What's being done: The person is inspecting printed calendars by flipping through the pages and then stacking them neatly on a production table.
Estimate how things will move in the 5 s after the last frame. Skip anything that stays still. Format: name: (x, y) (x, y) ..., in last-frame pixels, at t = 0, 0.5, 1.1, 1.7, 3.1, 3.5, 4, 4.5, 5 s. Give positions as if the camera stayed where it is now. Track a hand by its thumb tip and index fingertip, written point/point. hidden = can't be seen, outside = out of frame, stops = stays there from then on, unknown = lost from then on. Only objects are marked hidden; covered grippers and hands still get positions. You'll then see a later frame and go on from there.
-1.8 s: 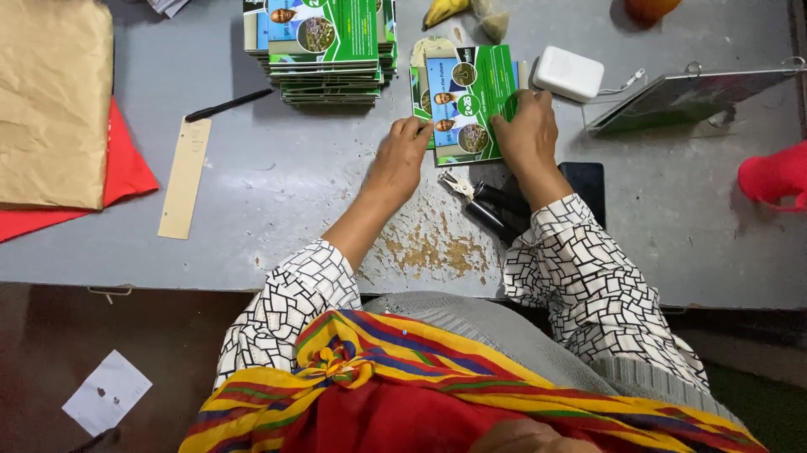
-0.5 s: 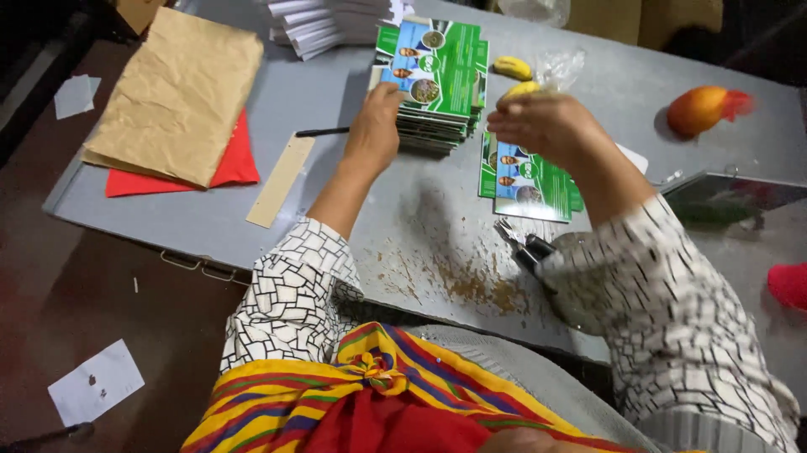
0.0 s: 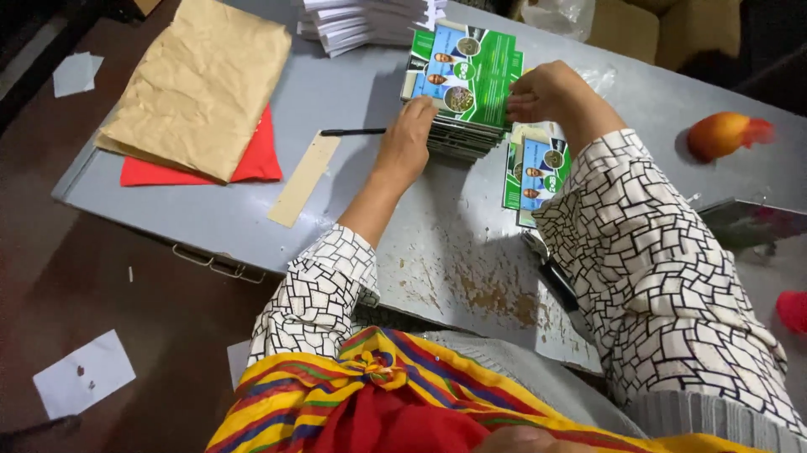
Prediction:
green 2026 desk calendar: (463, 74) (468, 59) (443, 204) (410, 250) (412, 264) stops
left hand: (406, 131)/(435, 107) (419, 122)/(433, 108) (408, 234)/(400, 220) (383, 285)/(377, 276) (387, 289)/(382, 266) stops
right hand: (513, 87)/(510, 95) (505, 80)/(514, 79) (468, 227)/(477, 225) (450, 270)/(452, 265) (453, 278)/(445, 277) (444, 280)/(437, 282) (444, 280)/(437, 283) (445, 277)/(444, 285) (442, 277)/(444, 287)

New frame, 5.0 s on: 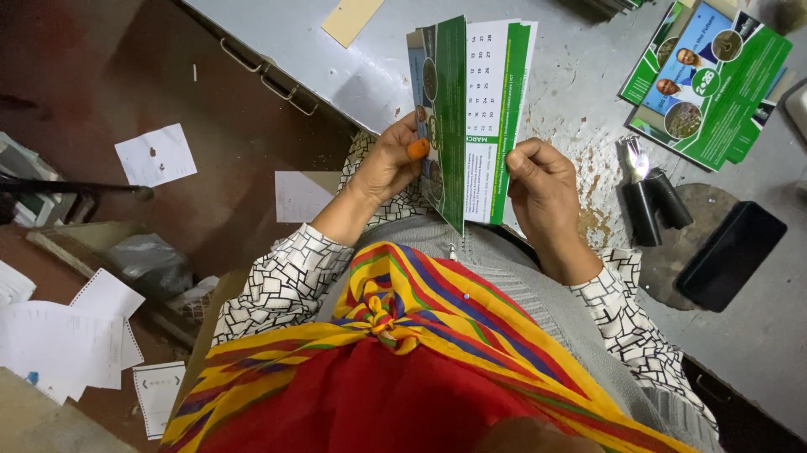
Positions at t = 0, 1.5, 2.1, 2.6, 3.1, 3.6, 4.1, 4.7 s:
green 2026 desk calendar: (469, 122) (469, 121) (469, 120) (470, 120) (470, 122) (470, 110) (506, 125) (527, 99)
left hand: (436, 137)/(435, 115) (443, 134)/(441, 110) (438, 133)/(440, 108) (438, 141)/(439, 115) (437, 142)/(443, 116) (445, 129)/(443, 99) (477, 128)/(473, 120) (473, 114)/(466, 77)
right hand: (508, 150)/(506, 163) (508, 144)/(504, 165) (514, 145)/(513, 167) (522, 146)/(517, 169) (516, 144)/(512, 168) (535, 144)/(515, 123) (508, 144)/(525, 128) (557, 129)/(590, 96)

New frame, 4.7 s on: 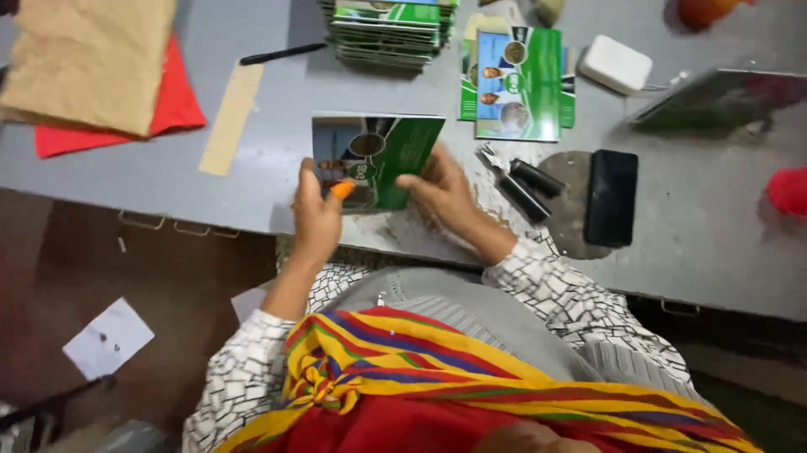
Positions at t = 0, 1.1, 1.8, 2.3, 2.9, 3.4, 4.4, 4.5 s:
green 2026 desk calendar: (372, 160) (530, 68) (524, 68) (524, 70) (497, 83) stops
green 2026 desk calendar: (388, 6) (388, 6) (388, 6) (388, 6) (388, 6) outside outside outside
left hand: (338, 189)/(318, 164) (445, 95)/(457, 83) (455, 91)/(474, 75) (457, 96)/(471, 84) (436, 71)/(462, 55) (345, 24)/outside (344, 29)/outside (320, 29)/outside
right hand: (395, 174)/(404, 142) (587, 86)/(593, 77) (575, 92)/(581, 87) (584, 92)/(586, 89) (549, 69)/(545, 59) outside outside outside

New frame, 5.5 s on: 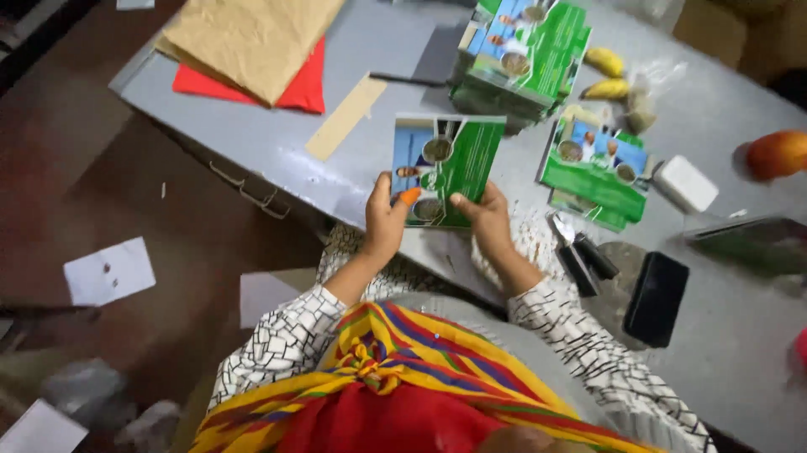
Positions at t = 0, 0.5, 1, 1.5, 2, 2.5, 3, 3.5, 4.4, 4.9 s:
green 2026 desk calendar: (445, 170) (437, 178) (426, 173) (419, 187) stops
left hand: (419, 187)/(410, 185) (410, 199)/(405, 186) (402, 196)/(401, 183) (386, 212)/(389, 203) (389, 202)/(400, 188) stops
right hand: (445, 197)/(456, 179) (476, 199)/(471, 193) (478, 200)/(465, 198) (464, 210)/(456, 208) stops

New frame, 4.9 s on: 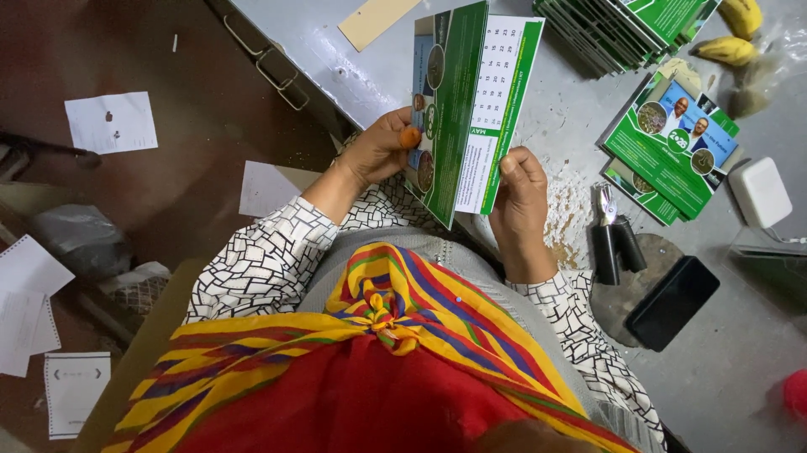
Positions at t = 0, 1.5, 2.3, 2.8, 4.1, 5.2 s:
green 2026 desk calendar: (470, 113) (470, 113) (470, 113) (471, 113) (470, 114) (502, 147)
left hand: (424, 129)/(441, 117) (424, 130)/(439, 117) (425, 132)/(440, 117) (426, 131)/(443, 114) (424, 131)/(439, 115) (468, 151)/(471, 139)
right hand: (507, 158)/(500, 165) (510, 157)/(507, 171) (512, 157)/(507, 174) (511, 158)/(507, 174) (511, 158)/(506, 176) (498, 169)/(519, 149)

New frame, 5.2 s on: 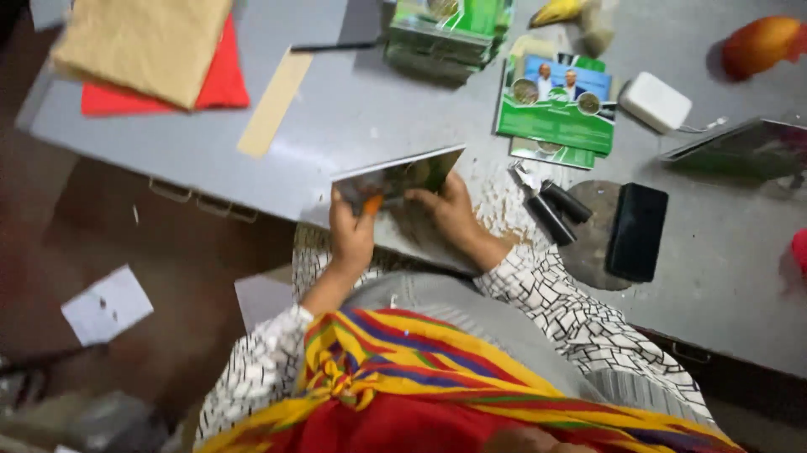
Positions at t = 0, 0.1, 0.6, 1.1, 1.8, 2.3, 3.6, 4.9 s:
green 2026 desk calendar: (398, 180) (396, 180) (443, 159) (580, 116) (568, 99) (567, 101) (566, 100) (529, 88)
green 2026 desk calendar: (448, 13) (448, 13) (448, 13) (448, 13) (448, 13) (448, 13) (448, 13) outside
left hand: (371, 196)/(366, 187) (381, 194)/(372, 182) (420, 174)/(412, 161) (552, 102)/(538, 86) (503, 99)/(537, 84) (518, 100)/(541, 96) (537, 91)/(540, 89) (391, 15)/(405, 5)
right hand: (408, 196)/(415, 174) (409, 193)/(418, 173) (458, 206)/(471, 177) (604, 159)/(618, 137) (602, 127)/(610, 117) (596, 123)/(606, 114) (626, 133)/(633, 132) outside

